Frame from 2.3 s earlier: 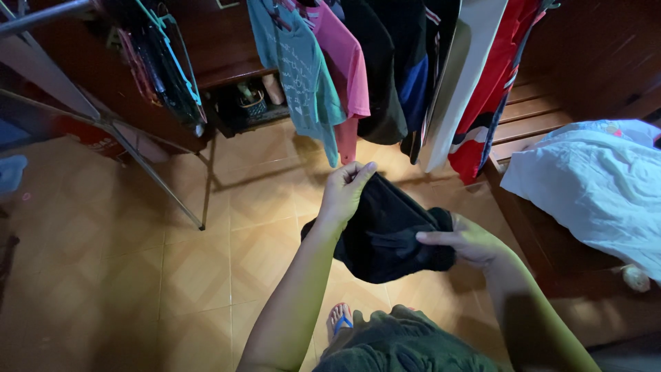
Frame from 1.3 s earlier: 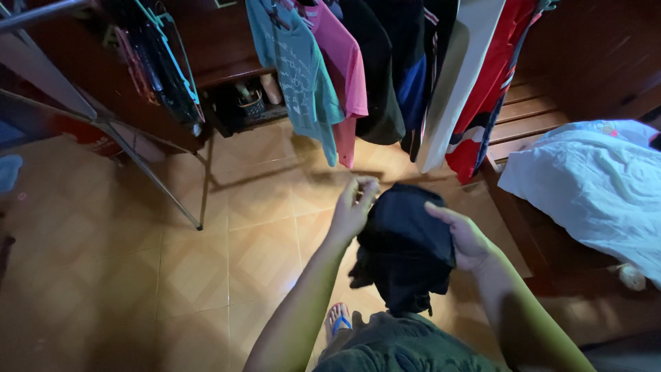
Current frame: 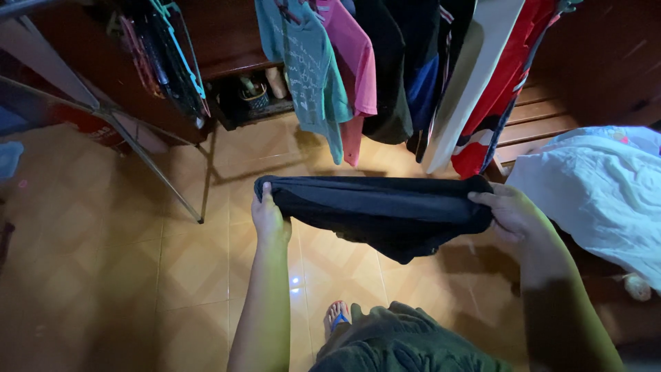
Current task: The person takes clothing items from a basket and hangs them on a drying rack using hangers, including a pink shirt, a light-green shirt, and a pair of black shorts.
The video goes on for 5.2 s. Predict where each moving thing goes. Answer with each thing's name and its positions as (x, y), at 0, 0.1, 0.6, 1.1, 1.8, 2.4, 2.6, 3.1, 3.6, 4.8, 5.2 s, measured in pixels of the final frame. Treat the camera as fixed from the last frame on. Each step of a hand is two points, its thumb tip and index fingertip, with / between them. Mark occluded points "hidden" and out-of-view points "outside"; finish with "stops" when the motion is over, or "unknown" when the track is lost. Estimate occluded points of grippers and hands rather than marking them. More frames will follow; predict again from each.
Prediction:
black shorts: (380, 212) (378, 213) (388, 233) (424, 218) (411, 204) (375, 174) (328, 181) (317, 193) (281, 201) (257, 180) (229, 175)
left hand: (265, 184)/(269, 177) (265, 187)/(270, 180) (329, 205)/(325, 204) (415, 206)/(413, 193) (422, 195)/(403, 174) (351, 137)/(348, 117) (277, 120)/(284, 105) (297, 130)/(302, 111) (196, 145)/(201, 135) (210, 152)/(212, 133) (210, 142)/(215, 124)
right hand: (473, 192)/(466, 192) (474, 188)/(475, 192) (428, 165)/(415, 178) (443, 145)/(441, 164) (435, 130)/(424, 149) (392, 158)/(398, 139) (412, 176)/(428, 137) (341, 206)/(334, 210) (334, 226)/(337, 220) (297, 145)/(293, 133) (245, 115)/(255, 104)

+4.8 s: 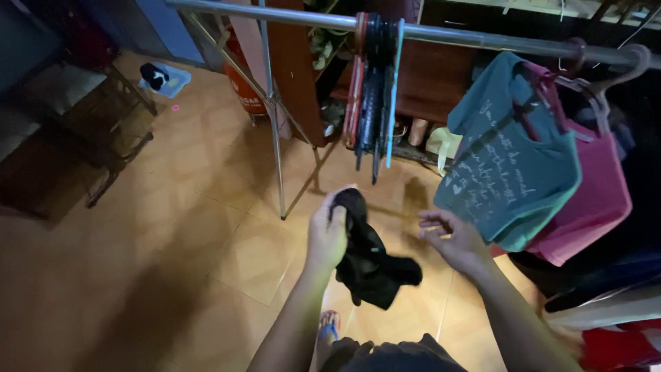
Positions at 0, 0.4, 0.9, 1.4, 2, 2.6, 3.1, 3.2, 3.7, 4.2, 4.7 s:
black shorts: (368, 258) (343, 235) (342, 221) (340, 226) (342, 235) (370, 285) (418, 348) (425, 362) outside outside outside
black plastic hanger: hidden (394, 108) (401, 110) (400, 104) (412, 122) (446, 194) (451, 265) (462, 276) (496, 324) (575, 356) outside
left hand: (340, 207)/(350, 189) (343, 195)/(356, 179) (344, 183)/(357, 172) (349, 187)/(362, 179) (353, 198)/(367, 191) (392, 251)/(410, 250) (453, 281)/(454, 296) (454, 291)/(459, 305) (478, 334)/(468, 345) (493, 343)/(481, 323) (507, 350)/(507, 335)
right hand: (421, 233)/(422, 216) (388, 182)/(401, 173) (398, 167)/(405, 176) (406, 153)/(410, 164) (424, 179)/(425, 189) (471, 268)/(468, 272) outside outside outside outside/(571, 340) outside

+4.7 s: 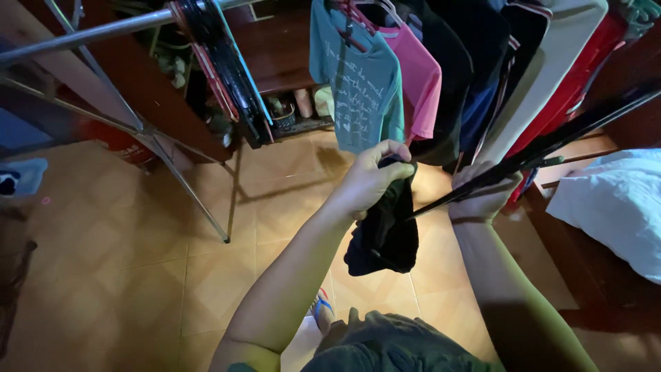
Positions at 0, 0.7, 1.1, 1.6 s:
black shorts: (386, 225) (400, 212) (409, 194) (442, 198)
black plastic hanger: (522, 160) (464, 163) (455, 168) (467, 183)
left hand: (411, 168)/(407, 160) (333, 155)/(342, 154) (322, 160)/(333, 140) (338, 170)/(357, 149)
right hand: (519, 166)/(488, 173) (518, 143)/(505, 167) (495, 153)/(496, 177) (453, 166)/(473, 169)

